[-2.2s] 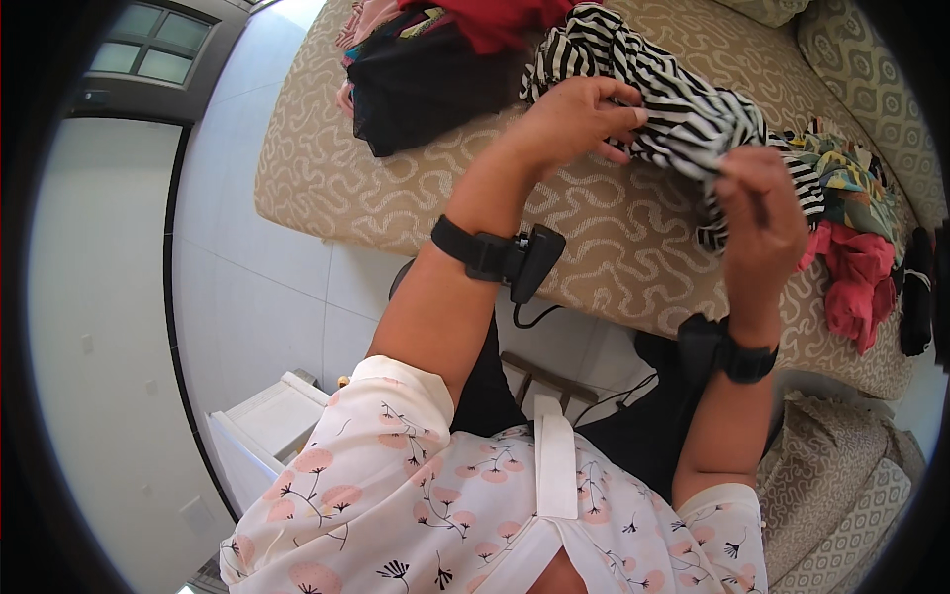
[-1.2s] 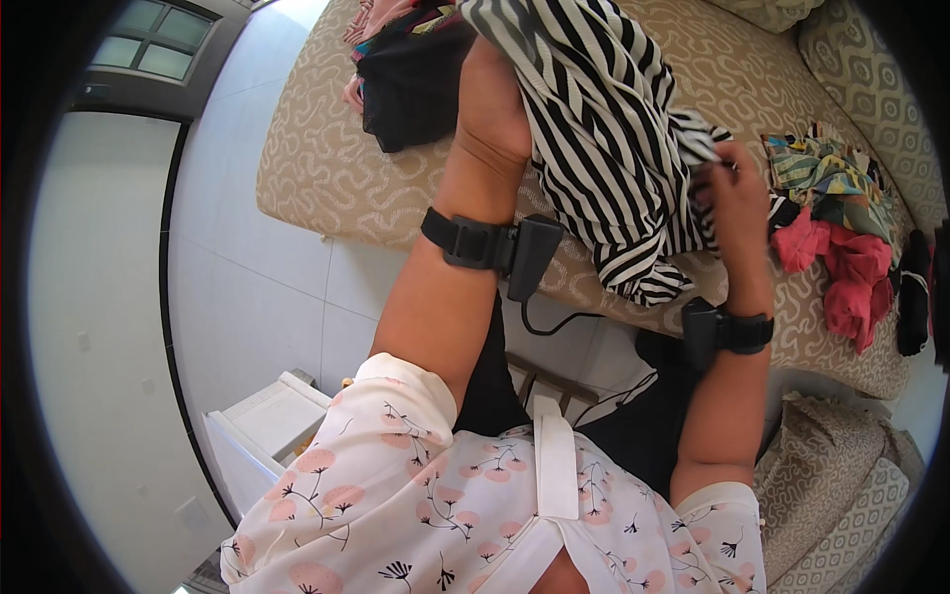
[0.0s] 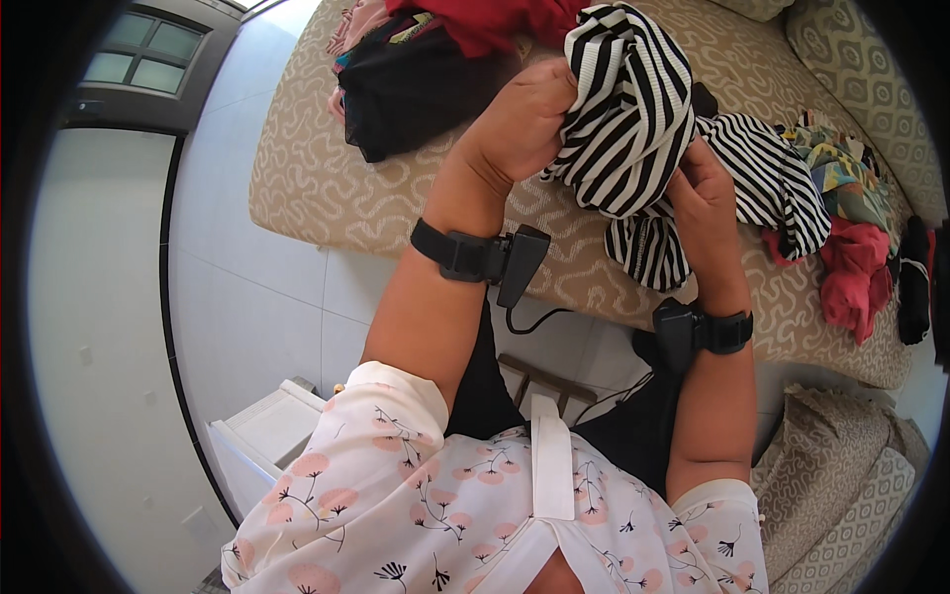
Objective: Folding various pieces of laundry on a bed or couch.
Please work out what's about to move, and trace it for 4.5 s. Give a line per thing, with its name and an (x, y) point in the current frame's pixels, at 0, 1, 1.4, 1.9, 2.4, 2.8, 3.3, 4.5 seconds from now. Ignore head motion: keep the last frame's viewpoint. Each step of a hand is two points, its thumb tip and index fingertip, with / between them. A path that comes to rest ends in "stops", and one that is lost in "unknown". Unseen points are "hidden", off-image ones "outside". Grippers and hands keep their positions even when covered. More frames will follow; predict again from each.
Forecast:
black-and-white striped garment: (653, 148) (677, 167) (681, 172) (634, 125) (617, 130) (646, 143) (629, 131) (646, 132)
left hand: (599, 106)/(623, 82) (552, 38)/(557, 45) (624, 112)/(622, 100) (548, 44)/(595, 36) unknown
right hand: (664, 150)/(657, 119) (809, 170)/(818, 168) (743, 163)/(752, 151) (751, 145)/(748, 128) (706, 164)/(696, 133) (842, 201)/(851, 188) (701, 176)/(707, 154) (855, 203)/(846, 200)

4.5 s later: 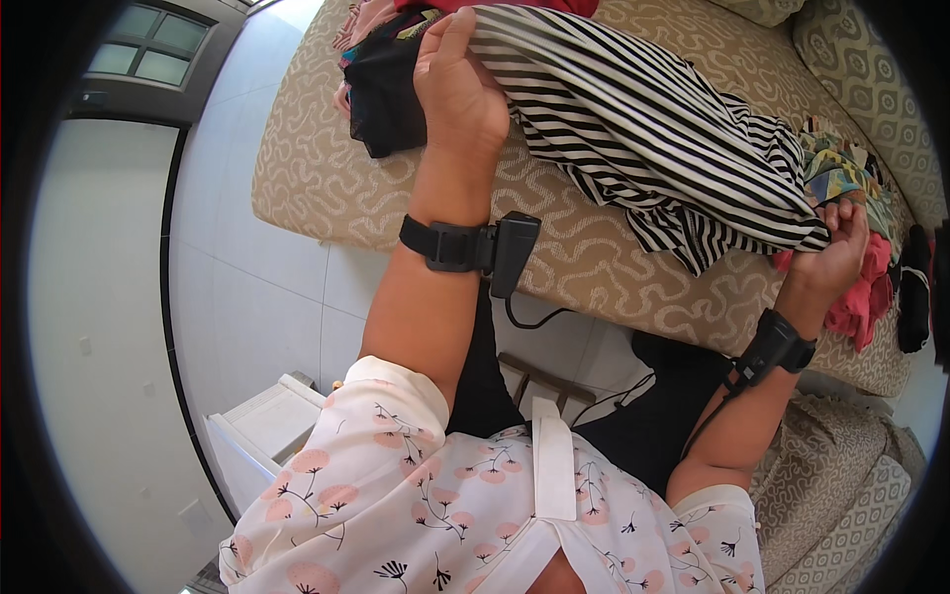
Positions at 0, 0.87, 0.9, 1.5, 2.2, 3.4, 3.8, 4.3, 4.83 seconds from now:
black-and-white striped garment: (653, 134) (672, 131) (671, 131) (619, 137) (690, 148) (659, 143) (641, 163) (641, 154) (645, 152)
left hand: (460, 14)/(462, 9) (645, 186)/(636, 191) (640, 193)/(628, 197) (566, 78)/(607, 59) (586, 40)/(615, 32) (628, 102)/(625, 78) (610, 100)/(618, 80) (653, 120)/(664, 102) (642, 101)/(651, 86)
right hand: (858, 211)/(850, 207) (777, 160)/(775, 150) (787, 162)/(786, 149) (772, 151)/(755, 115) (860, 204)/(851, 169) (709, 167)/(713, 154) (689, 193)/(681, 189) (675, 163)/(673, 142) (696, 150)/(693, 139)

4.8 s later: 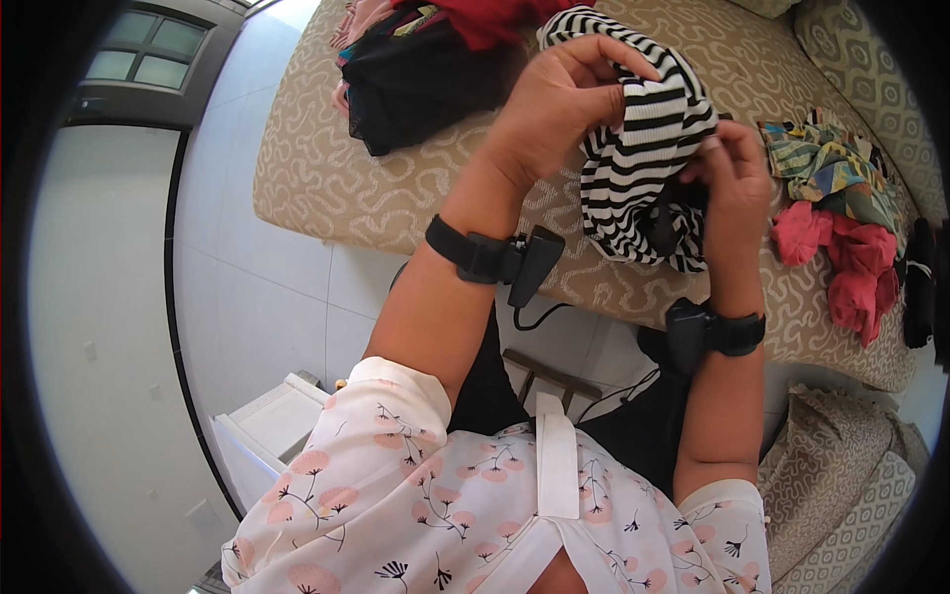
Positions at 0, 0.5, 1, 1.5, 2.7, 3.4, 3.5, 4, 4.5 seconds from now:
black-and-white striped garment: (646, 146) (695, 159) (677, 167) (664, 173) (669, 123) (682, 166) (680, 165) (698, 188) (671, 193)
left hand: (642, 93)/(650, 78) (593, 45)/(591, 33) (647, 120)/(648, 110) (622, 136)/(639, 101) (540, 26)/(542, 11) (611, 84)/(602, 51) (606, 97)/(593, 50) (639, 151)/(647, 134) (636, 94)/(646, 91)
right hand: (698, 143)/(694, 131) (859, 199)/(861, 193) (711, 164)/(715, 154) (727, 193)/(710, 175) (842, 175)/(842, 160) (879, 223)/(873, 207) (886, 231)/(878, 216) (867, 208)/(869, 205) (744, 185)/(748, 170)

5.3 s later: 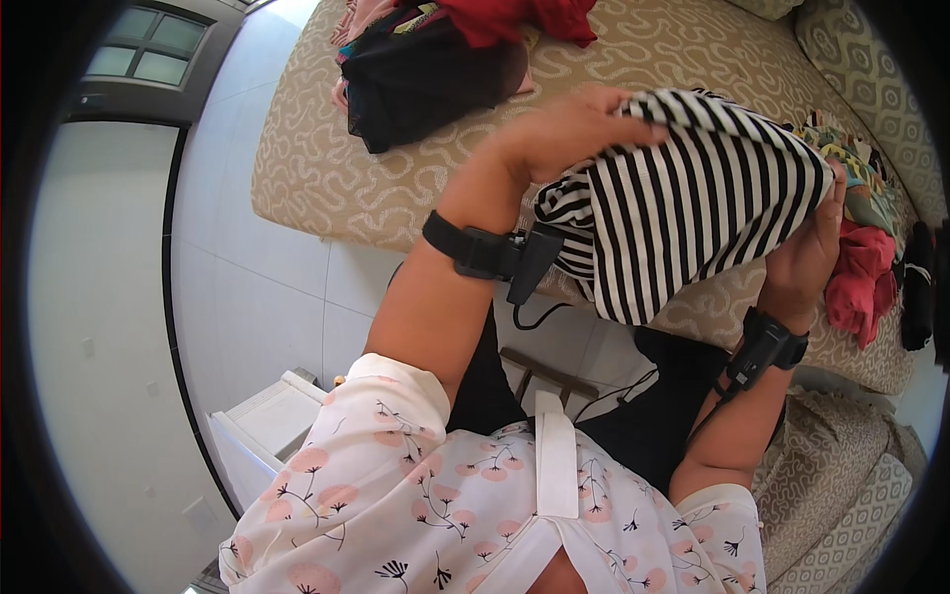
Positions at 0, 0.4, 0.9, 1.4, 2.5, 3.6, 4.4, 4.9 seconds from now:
black-and-white striped garment: (690, 193) (629, 152) (601, 142) (642, 114) (680, 136) (627, 140) (677, 153) (663, 155)
left hand: (656, 146)/(657, 132) (471, 1)/outside (387, 11)/outside (531, 20)/outside (636, 132)/(646, 114) (395, 2)/(427, 1) (609, 74)/(612, 74) (615, 87)/(616, 82)
right hand: (831, 195)/(825, 161) (770, 147)/(763, 138) (719, 165)/(725, 156) (819, 160)/(817, 146) (808, 161)/(804, 151) (707, 177)/(715, 147) (894, 266)/(895, 258) (715, 171)/(717, 154)

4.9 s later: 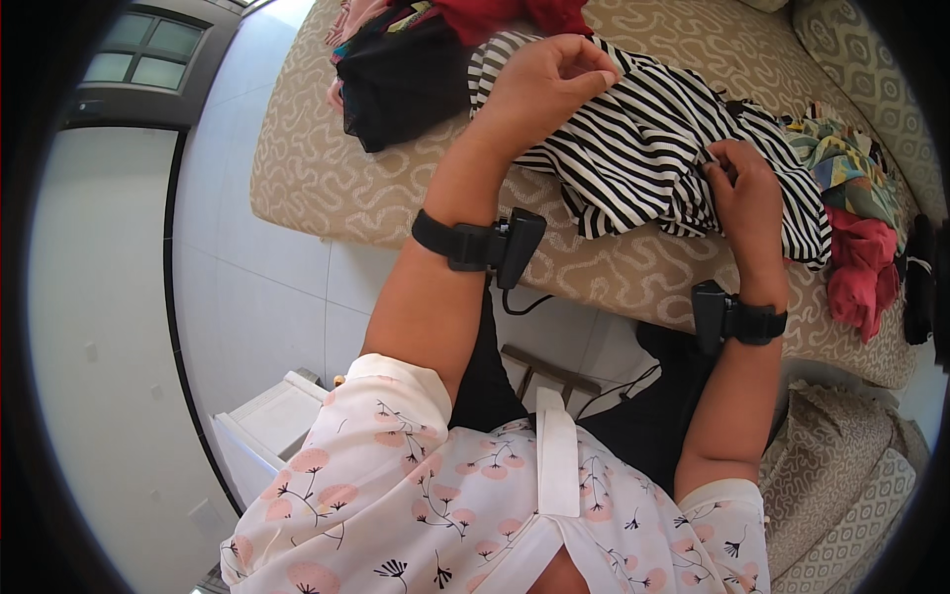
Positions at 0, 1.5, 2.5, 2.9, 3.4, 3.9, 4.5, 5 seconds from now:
black-and-white striped garment: (661, 148) (640, 192) (664, 159) (663, 159) (659, 163) (661, 161) (627, 167) (636, 159)
left hand: (610, 81)/(611, 76) (586, 51)/(608, 43) (624, 114)/(633, 92) (611, 143)/(623, 117) (629, 109)/(622, 87) (610, 111)/(604, 81) (478, 18)/(493, 6) (490, 3)/outside
right hand: (713, 164)/(716, 147) (706, 174)/(722, 140) (713, 158)/(717, 145) (697, 169)/(702, 165) (687, 228)/(690, 221) (618, 227)/(607, 219) (654, 171)/(664, 129) (730, 125)/(732, 117)

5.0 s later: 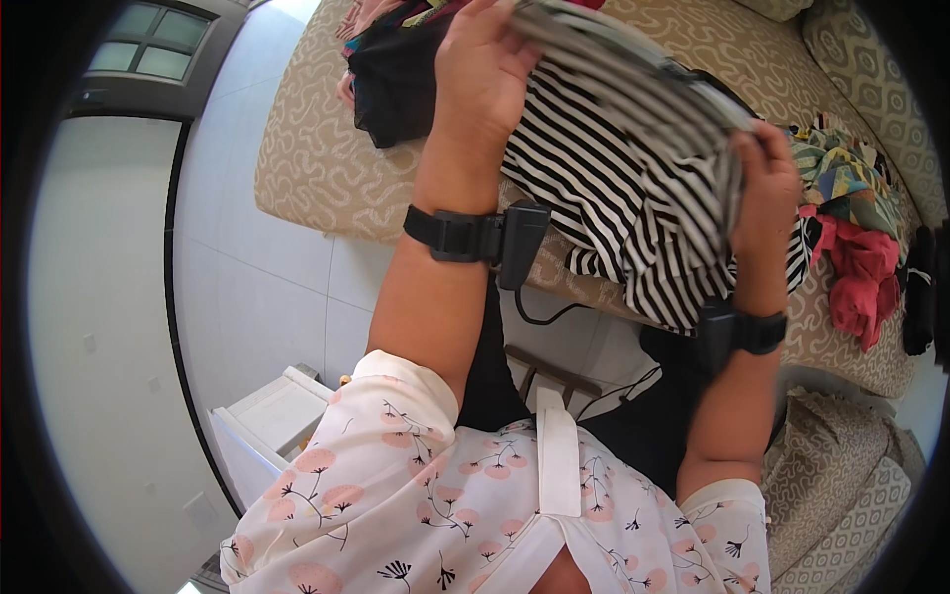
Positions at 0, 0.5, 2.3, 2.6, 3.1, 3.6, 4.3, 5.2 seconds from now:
black-and-white striped garment: (646, 163) (672, 173) (668, 202) (661, 201) (653, 180) (645, 178) (664, 173) (642, 161)
left hand: (503, 1)/outside (622, 107)/(619, 76) (643, 143)/(652, 96) (622, 117)/(618, 86) outside (432, 1)/outside (612, 54)/(603, 23) outside
right hand: (739, 132)/(741, 124) (804, 155)/(812, 139) (722, 186)/(736, 145) (769, 144)/(769, 133) (827, 158)/(825, 141) (712, 170)/(712, 156) (756, 152)/(763, 135) (768, 146)/(767, 138)

